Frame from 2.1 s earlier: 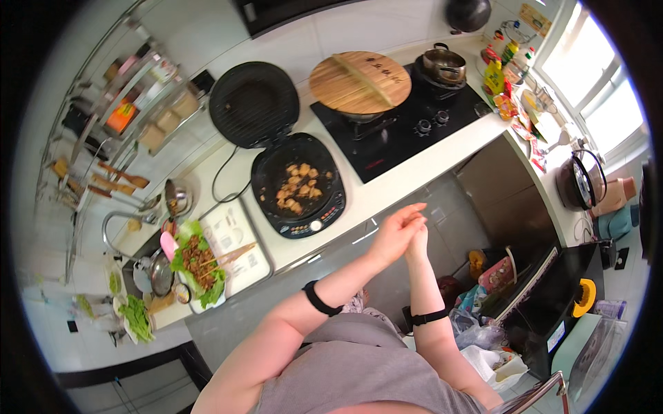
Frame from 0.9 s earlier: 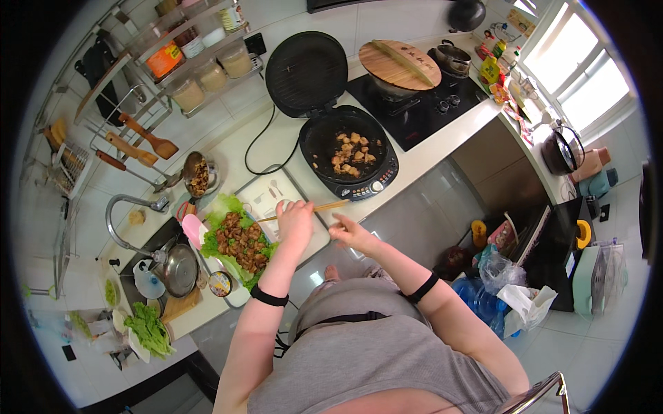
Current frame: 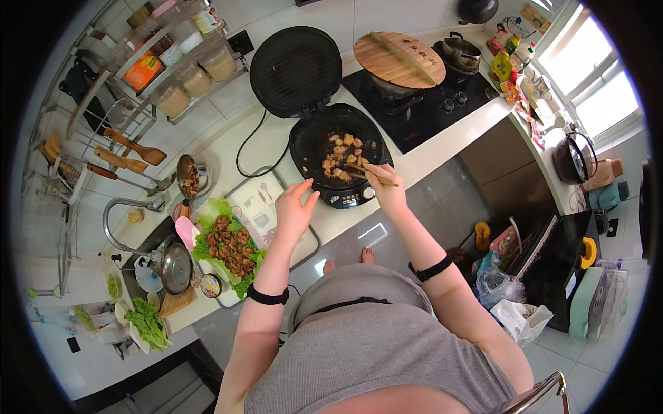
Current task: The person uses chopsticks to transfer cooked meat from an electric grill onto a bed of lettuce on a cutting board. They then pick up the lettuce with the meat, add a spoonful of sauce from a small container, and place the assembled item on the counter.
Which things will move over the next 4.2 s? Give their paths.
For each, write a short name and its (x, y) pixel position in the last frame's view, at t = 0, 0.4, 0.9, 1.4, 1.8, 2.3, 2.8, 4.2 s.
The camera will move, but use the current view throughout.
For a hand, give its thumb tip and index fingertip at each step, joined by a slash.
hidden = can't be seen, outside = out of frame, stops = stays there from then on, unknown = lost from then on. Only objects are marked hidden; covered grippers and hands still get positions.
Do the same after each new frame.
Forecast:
wooden chopsticks: (371, 174) (368, 175) (382, 165) (377, 163) (389, 166) (391, 164) (396, 152) (472, 156)
left hand: (317, 194)/(311, 181) (321, 193)/(317, 181) (323, 194)/(318, 183) (327, 196)/(322, 184) (327, 195)/(323, 184) (326, 197)/(322, 186) (316, 199)/(312, 188) (247, 38)/(253, 40)
right hand: (369, 174)/(366, 167) (370, 173)/(368, 164) (389, 163)/(389, 153) (381, 160)/(380, 150) (393, 164)/(392, 153) (403, 160)/(401, 152) (405, 151)/(402, 144) (485, 173)/(477, 170)

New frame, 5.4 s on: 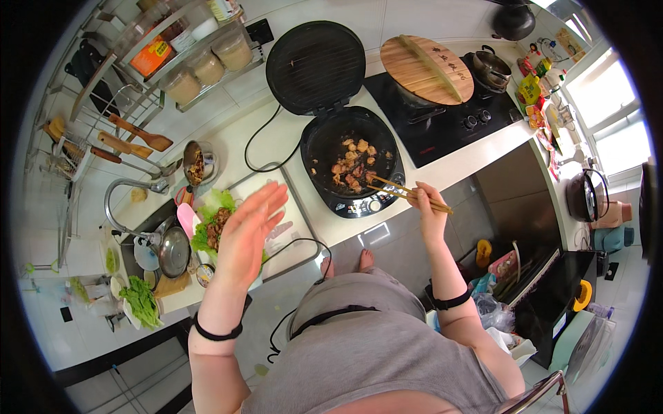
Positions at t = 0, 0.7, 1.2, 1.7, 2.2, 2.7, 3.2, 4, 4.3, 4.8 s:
wooden chopsticks: (409, 195) (383, 161) (389, 159) (402, 163) (377, 169) (366, 173) (395, 172) (387, 173) (355, 193) (373, 194)
left hand: (263, 205)/(275, 184) (276, 253)/(283, 238) (298, 234)/(306, 220) (297, 225)/(307, 212) unknown
right hand: (421, 191)/(416, 185) (386, 159)/(384, 150) (390, 155)/(388, 146) (409, 160)/(409, 150) (377, 164)/(376, 155) (364, 167)/(362, 158) (403, 167)/(403, 160) (390, 167)/(389, 157) (352, 190)/(350, 180) (367, 192)/(367, 180)

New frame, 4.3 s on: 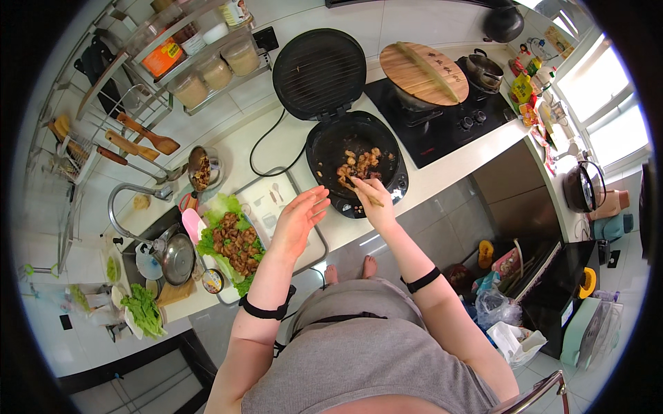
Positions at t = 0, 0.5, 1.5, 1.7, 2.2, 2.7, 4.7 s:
wooden chopsticks: (362, 191) (379, 193) (377, 191) (372, 175) (397, 170) (384, 192) (373, 199)
cooked meat pieces: (358, 166) (359, 170) (355, 171) (352, 174) (352, 179) stops
left hand: (311, 198)/(321, 189) (310, 199)/(319, 190) (306, 203)/(316, 193) (300, 202)/(310, 194) (297, 205)/(307, 196) (300, 202)/(311, 194) (295, 225)/(306, 216)
right hand: (358, 189)/(356, 180) (374, 191)/(373, 179) (372, 187)/(370, 178) (371, 180)/(370, 170) (391, 174)/(391, 164) (379, 200)/(378, 190) (371, 196)/(369, 187)

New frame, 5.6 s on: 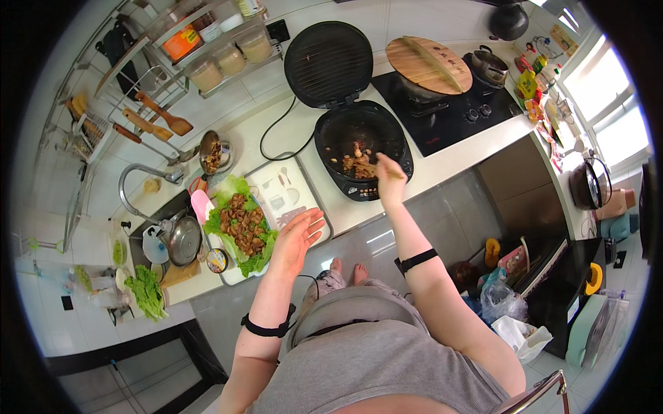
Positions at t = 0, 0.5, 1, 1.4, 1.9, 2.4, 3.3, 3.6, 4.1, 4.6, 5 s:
wooden chopsticks: (385, 169) (395, 162) (278, 199) (268, 219) (309, 200) (392, 179) (404, 170) (332, 178) (260, 210) (389, 169) (385, 166)
left hand: (306, 219)/(315, 210) (281, 223)/(290, 215) (226, 245)/(233, 234) (208, 249)/(215, 240) (220, 230)/(229, 220) (265, 222)/(275, 214) (249, 226)/(258, 216) (209, 233)/(218, 222) (198, 248)/(206, 237) (232, 227)/(241, 216) (246, 223)/(255, 214)
right hand: (379, 164)/(378, 156) (404, 158)/(405, 150) (284, 189)/(283, 183) (266, 215)/(262, 205) (316, 199)/(313, 188) (395, 175)/(394, 166) (418, 169)/(423, 159) (346, 172)/(348, 159) (255, 203)/(253, 190) (392, 166)/(392, 155) (382, 163)/(379, 152)

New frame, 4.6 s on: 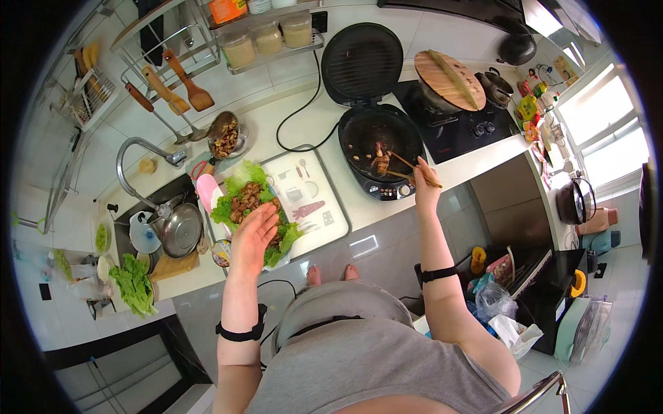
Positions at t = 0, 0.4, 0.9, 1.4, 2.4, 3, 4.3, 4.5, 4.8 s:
wooden chopsticks: (412, 172) (410, 168) (404, 159) (375, 164) (415, 171) (403, 154) (272, 206) (298, 192) (412, 171)
left hand: (257, 215)/(265, 205) (275, 212)/(282, 204) (278, 215)/(286, 208) (231, 221)/(238, 210) (264, 212)/(272, 203) (279, 212)/(287, 204) (202, 243)/(209, 232) (213, 236)/(220, 224) (244, 220)/(252, 209)
right hand: (416, 169)/(416, 159) (408, 165)/(406, 155) (408, 152)/(406, 150) (388, 161)/(385, 156) (423, 167)/(422, 160) (405, 149)/(406, 140) (272, 198)/(268, 190) (300, 185)/(296, 177) (417, 166)/(418, 157)

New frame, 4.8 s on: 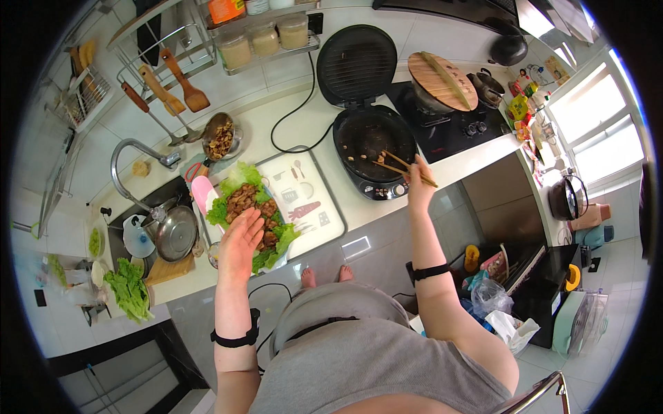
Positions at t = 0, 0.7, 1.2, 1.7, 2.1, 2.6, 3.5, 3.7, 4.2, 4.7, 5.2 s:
left hand: (242, 221)/(249, 210) (271, 215)/(278, 206) (261, 222)/(269, 212) (260, 222)/(267, 212) (265, 220)/(272, 210) (261, 221)/(268, 212) (263, 221)/(270, 212) (262, 222)/(268, 212) (264, 221)/(271, 212) (259, 224)/(267, 215) (257, 224)/(265, 215)
right hand: (412, 165)/(413, 157) (405, 161)/(407, 150) (408, 155)/(410, 145) (408, 156)/(411, 147) (408, 157)/(411, 148) (413, 155)/(417, 145) (414, 154)/(418, 145) (418, 153)/(422, 145) (415, 158)/(418, 151) (414, 153)/(417, 145) (421, 156)/(426, 148)

